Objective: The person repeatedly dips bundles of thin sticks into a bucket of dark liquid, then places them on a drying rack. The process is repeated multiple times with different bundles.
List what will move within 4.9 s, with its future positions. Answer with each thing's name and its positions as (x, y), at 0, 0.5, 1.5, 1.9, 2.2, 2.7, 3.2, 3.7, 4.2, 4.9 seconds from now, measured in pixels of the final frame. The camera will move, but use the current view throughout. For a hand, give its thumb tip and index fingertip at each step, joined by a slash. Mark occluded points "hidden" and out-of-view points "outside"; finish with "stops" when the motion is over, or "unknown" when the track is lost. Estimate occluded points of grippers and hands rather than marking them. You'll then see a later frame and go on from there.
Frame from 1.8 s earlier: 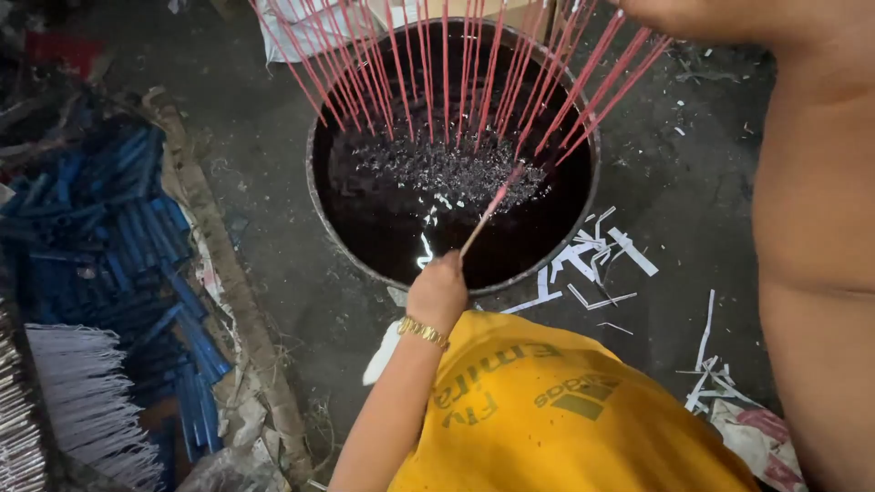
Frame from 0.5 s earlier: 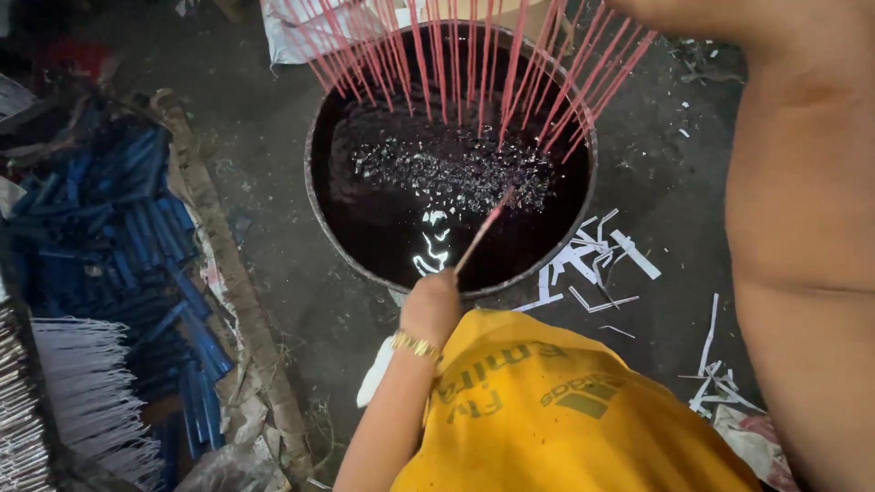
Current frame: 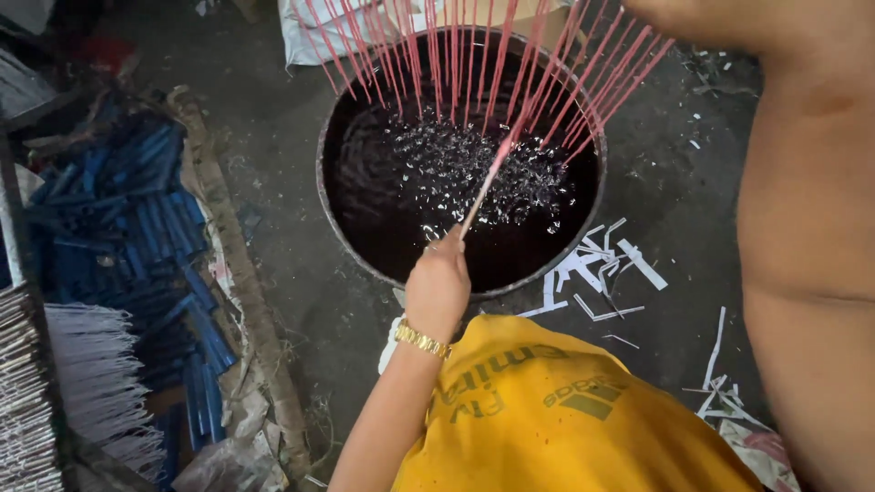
thin stick with red-coated tip: (485, 187) (457, 239) (349, 365) (356, 366) (357, 366) (360, 363) stops
three wooden rods with red wicks: hidden (497, 55) (487, 122) (484, 111) (482, 111) (486, 114) (483, 113) stops
left hand: (458, 248)/(459, 229) (426, 305)/(432, 302) (365, 416)/(364, 404) (371, 416)/(373, 404) stops

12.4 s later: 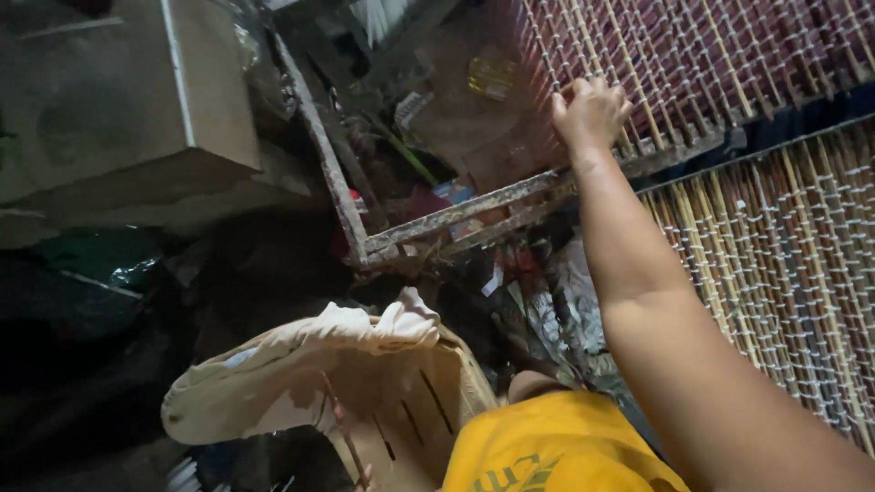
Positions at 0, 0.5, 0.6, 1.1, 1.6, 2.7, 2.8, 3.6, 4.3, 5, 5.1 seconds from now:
thin stick with red-coated tip: hidden hidden hidden (398, 401) (588, 430) outside outside outside outside outside outside
three wooden rods with red wicks: (563, 48) (560, 54) (558, 57) (570, 106) hidden hidden hidden hidden hidden hidden hidden
right hand: (556, 94)/(569, 93) (546, 104)/(559, 105) (545, 105)/(559, 105) (599, 265)/(605, 253) outside outside outside outside outside outside outside

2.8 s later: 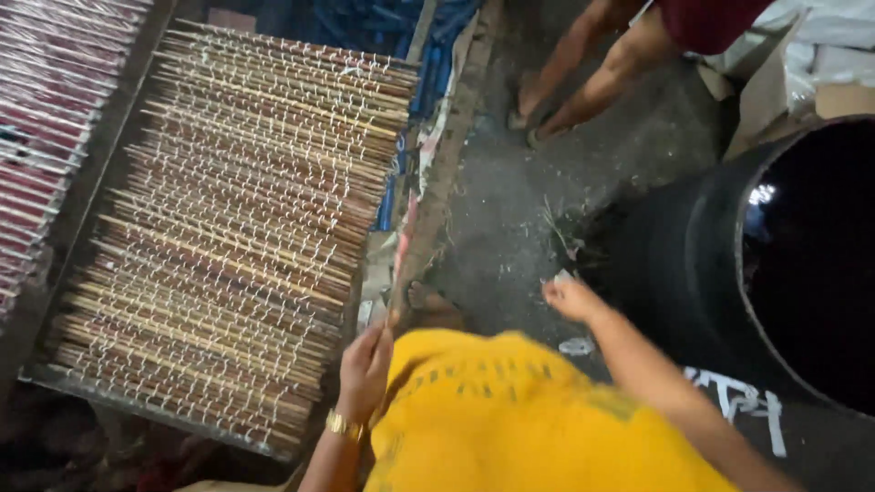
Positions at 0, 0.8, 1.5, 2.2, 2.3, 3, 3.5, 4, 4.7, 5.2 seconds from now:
thin stick with red-coated tip: (401, 260) (247, 193) (258, 190) (268, 188) (269, 186) (270, 195) (270, 199) (272, 210) (278, 220) (254, 224)
three wooden rods with white wicks: (298, 49) (298, 49) (298, 49) (321, 32) (318, 32) (320, 39) (318, 38) (321, 39) (305, 41) (285, 5)
left hand: (386, 336)/(392, 337) (291, 250)/(296, 238) (321, 225)/(311, 216) (332, 221)/(321, 215) (332, 218)/(321, 212) (334, 227)/(322, 220) (332, 233)/(322, 224) (333, 240)/(325, 234) (338, 252)/(326, 244) (312, 256)/(309, 251)
right hand: (544, 297)/(544, 299) (401, 73)/(397, 50) (394, 71)/(380, 51) (394, 20)/(386, 6) (389, 43)/(379, 31) (396, 46)/(374, 32) (373, 60)/(370, 56) (365, 59)/(369, 57) (365, 60)/(370, 53) (365, 14)/(369, 8)

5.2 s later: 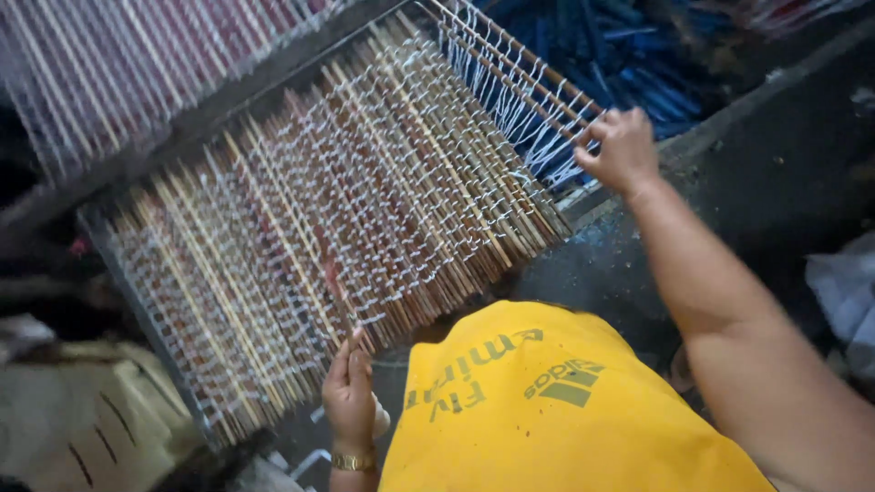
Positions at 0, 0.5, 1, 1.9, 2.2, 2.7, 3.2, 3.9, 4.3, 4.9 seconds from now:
thin stick with red-coated tip: (332, 277) (291, 219) (581, 217) outside outside outside outside outside outside outside
three wooden rods with white wicks: (513, 79) outside outside outside outside outside outside outside outside outside
left hand: (355, 352)/(358, 331) (303, 312)/(319, 287) (521, 297)/(563, 284) outside outside outside outside outside outside outside
right hand: (574, 150)/(582, 145) (870, 40)/outside outside outside outside outside outside outside outside outside

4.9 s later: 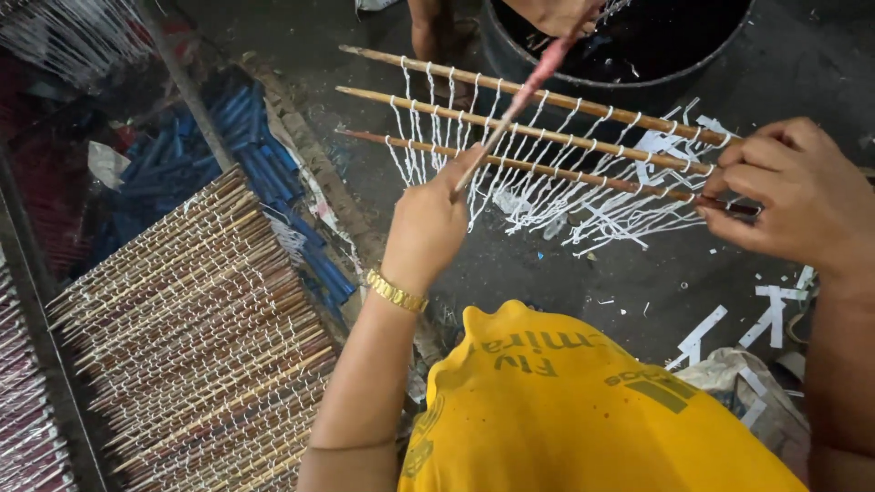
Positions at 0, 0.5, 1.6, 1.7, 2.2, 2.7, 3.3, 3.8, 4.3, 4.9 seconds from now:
thin stick with red-coated tip: (521, 101) (586, 105) (655, 106) (648, 108) (782, 249) (706, 336) (697, 201) (491, 230) (482, 238) (588, 226)
three wooden rods with white wicks: (544, 148) (547, 142) (573, 119) (568, 119) (572, 116) (637, 94) (725, 101) (726, 87) outside outside
left hand: (455, 194)/(474, 150) (495, 197)/(515, 138) (560, 189)/(592, 135) (569, 189)/(597, 135) (604, 250)/(683, 207) (616, 268)/(680, 237) (669, 238)/(659, 263) (492, 268)/(492, 259) (509, 272)/(504, 291) (630, 257)/(626, 249)
right hand: (709, 209)/(715, 195) (720, 205)/(725, 195) (715, 194)/(734, 189) (717, 202)/(735, 197) (694, 227)/(727, 222) (767, 242)/(781, 233) outside outside outside outside

